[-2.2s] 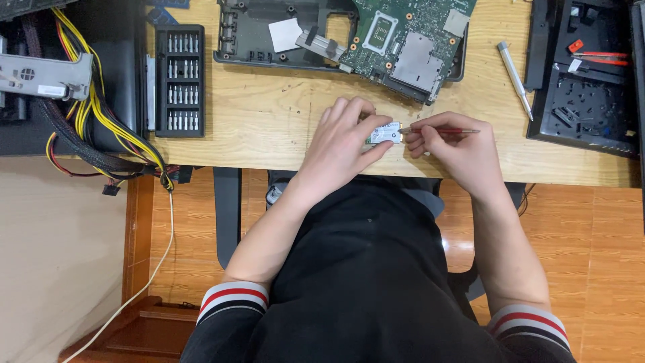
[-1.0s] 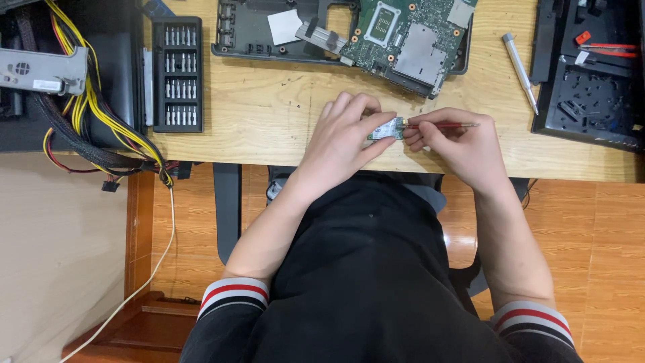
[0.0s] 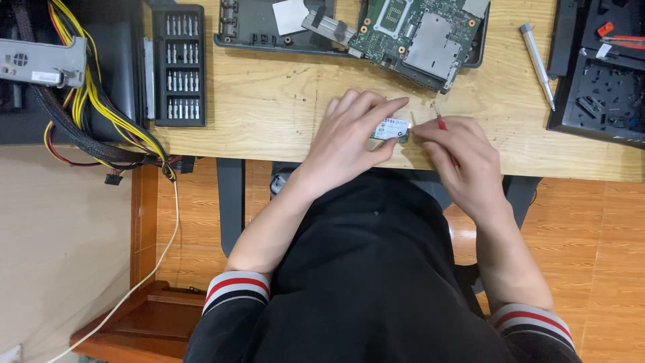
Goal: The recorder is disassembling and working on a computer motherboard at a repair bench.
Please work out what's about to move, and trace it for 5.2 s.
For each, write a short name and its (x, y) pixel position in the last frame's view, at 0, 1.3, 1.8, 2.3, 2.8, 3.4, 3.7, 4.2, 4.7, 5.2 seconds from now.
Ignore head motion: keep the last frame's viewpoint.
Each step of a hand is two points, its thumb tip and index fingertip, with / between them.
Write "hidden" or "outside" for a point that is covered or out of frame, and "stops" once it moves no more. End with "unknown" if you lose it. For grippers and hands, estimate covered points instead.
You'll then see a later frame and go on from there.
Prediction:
small green circuit card with white label: (391, 129) (416, 133) (419, 139) (427, 138) (437, 131) (431, 132) (427, 130) (429, 136) (429, 142) (432, 143)
thin red-handled pry tool: (444, 133) (461, 138) (463, 140) (462, 136) (474, 130) (468, 131) (465, 130) (463, 137) (459, 141) (461, 142)
left hand: (394, 143)/(404, 101) (406, 143)/(404, 131) (403, 138)/(403, 127) (425, 147)/(423, 135) (432, 157)/(431, 142) (428, 155)/(433, 139) (422, 152)/(425, 138) (420, 154)/(422, 140) (419, 152)/(421, 139) (413, 149)/(414, 139)
right hand: (427, 142)/(423, 126) (414, 149)/(440, 116) (411, 154)/(443, 116) (417, 151)/(438, 121) (425, 145)/(449, 115) (423, 143)/(445, 116) (422, 143)/(442, 115) (418, 151)/(440, 119) stops

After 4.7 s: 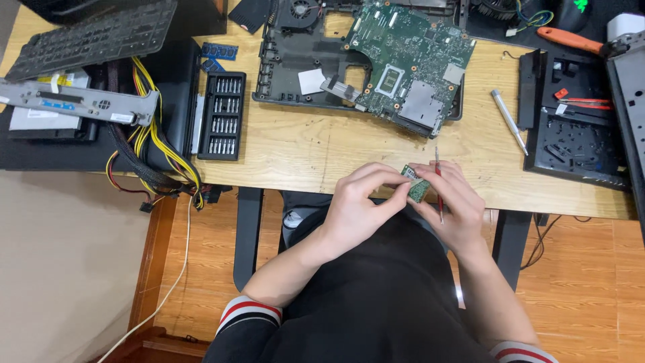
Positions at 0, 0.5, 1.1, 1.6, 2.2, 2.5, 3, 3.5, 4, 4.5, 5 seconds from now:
small green circuit card with white label: (414, 184) (417, 185) (422, 191) (420, 193) (423, 194) (428, 197) (431, 198) (426, 199) (421, 194) (411, 189) (407, 191)
thin red-handled pry tool: (438, 184) (441, 185) (447, 193) (443, 192) (442, 191) (446, 192) (450, 193) (438, 191) (440, 187) (435, 183) (432, 181)
left hand: (406, 189)/(407, 180) (402, 188)/(403, 181) (402, 194)/(404, 188) (398, 197)/(400, 189) (399, 200)/(402, 191) (397, 202)/(402, 192) (393, 199)/(397, 188) (392, 202)/(395, 190) (388, 190)/(389, 181) (403, 196)/(403, 174) (393, 188)/(400, 174)
right hand: (406, 196)/(420, 170) (407, 197)/(422, 171) (411, 201)/(428, 174) (407, 202)/(422, 177) (411, 205)/(422, 179) (419, 211)/(427, 183) (426, 214)/(433, 183) (428, 217)/(422, 188) (418, 212)/(421, 181) (406, 202)/(413, 179) (401, 204)/(408, 181)

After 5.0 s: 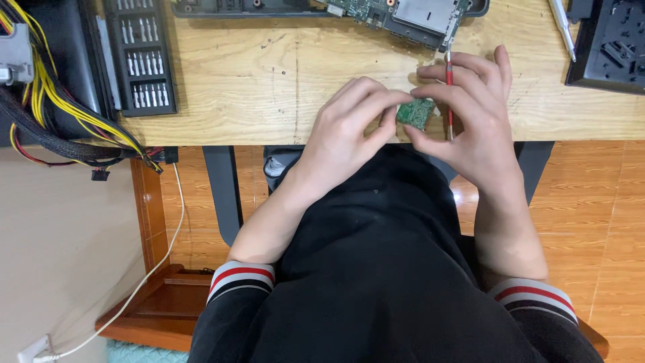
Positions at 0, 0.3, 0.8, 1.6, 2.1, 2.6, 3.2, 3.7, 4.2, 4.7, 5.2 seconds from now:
small green circuit card with white label: (414, 112) (402, 101) (396, 100) (393, 97) (401, 87) (403, 88) (403, 86) stops
thin red-handled pry tool: (450, 93) (452, 88) (528, 104) (459, 81) (464, 66) (464, 72) (466, 69) (467, 64) stops
left hand: (395, 110)/(406, 91) (394, 110)/(397, 90) (391, 118)/(390, 94) (392, 116)/(393, 90) (396, 105)/(398, 79) (394, 107)/(396, 81) (396, 105)/(397, 77) stops
right hand: (404, 126)/(416, 94) (408, 123)/(421, 91) (521, 87)/(493, 79) (430, 73)/(433, 78) (438, 63)/(437, 67) (433, 71)/(429, 73) (437, 66)/(431, 69) (436, 64)/(430, 67) stops

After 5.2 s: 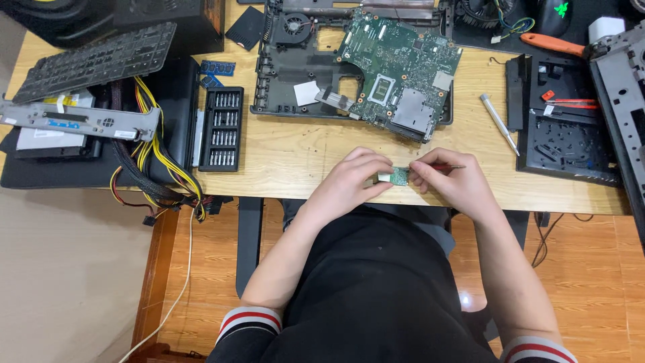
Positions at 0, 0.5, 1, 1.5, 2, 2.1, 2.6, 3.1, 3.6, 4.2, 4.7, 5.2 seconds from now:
thin red-handled pry tool: (434, 167) (434, 168) (434, 169) (434, 171) (441, 173) (439, 172) (432, 174) (428, 177) stops
left hand: (391, 188)/(390, 171) (391, 189)/(390, 171) (391, 190)/(391, 173) (390, 192)/(390, 175) (388, 189)/(387, 172) (387, 186)/(387, 165) (387, 189)/(390, 149) (388, 188)/(390, 154) stops
right hand: (415, 167)/(413, 169) (415, 167)/(412, 169) (415, 168)/(413, 171) (414, 169)/(413, 173) (421, 173)/(418, 170) (421, 176)/(418, 171) (411, 179)/(411, 176) stops

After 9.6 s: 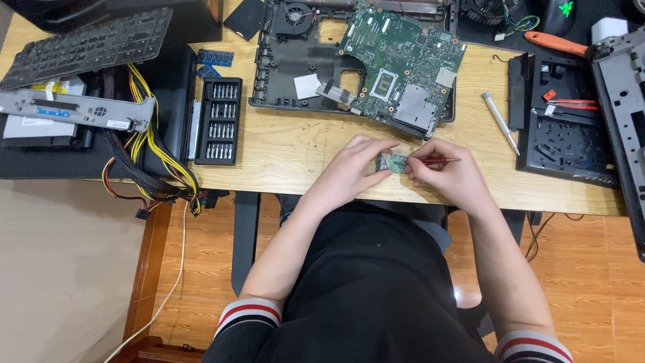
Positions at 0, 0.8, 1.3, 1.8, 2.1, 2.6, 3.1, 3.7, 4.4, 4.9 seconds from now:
small green circuit card with white label: (392, 162) (390, 163) (388, 166) (383, 178) (382, 180) (381, 180) (379, 181) stops
thin red-handled pry tool: (430, 161) (428, 161) (432, 162) (431, 162) (423, 163) (424, 166) (422, 172) (418, 176) stops
left hand: (391, 176)/(397, 142) (388, 177)/(395, 143) (385, 178)/(390, 146) (379, 179)/(390, 151) (378, 177)/(389, 150) (377, 174)/(387, 150) stops
right hand: (412, 162)/(412, 162) (409, 163)/(410, 163) (417, 161)/(417, 160) (421, 170)/(416, 164) (411, 170)/(409, 170) (407, 171)/(407, 171) (405, 175)/(406, 174) (400, 179)/(402, 176) stops

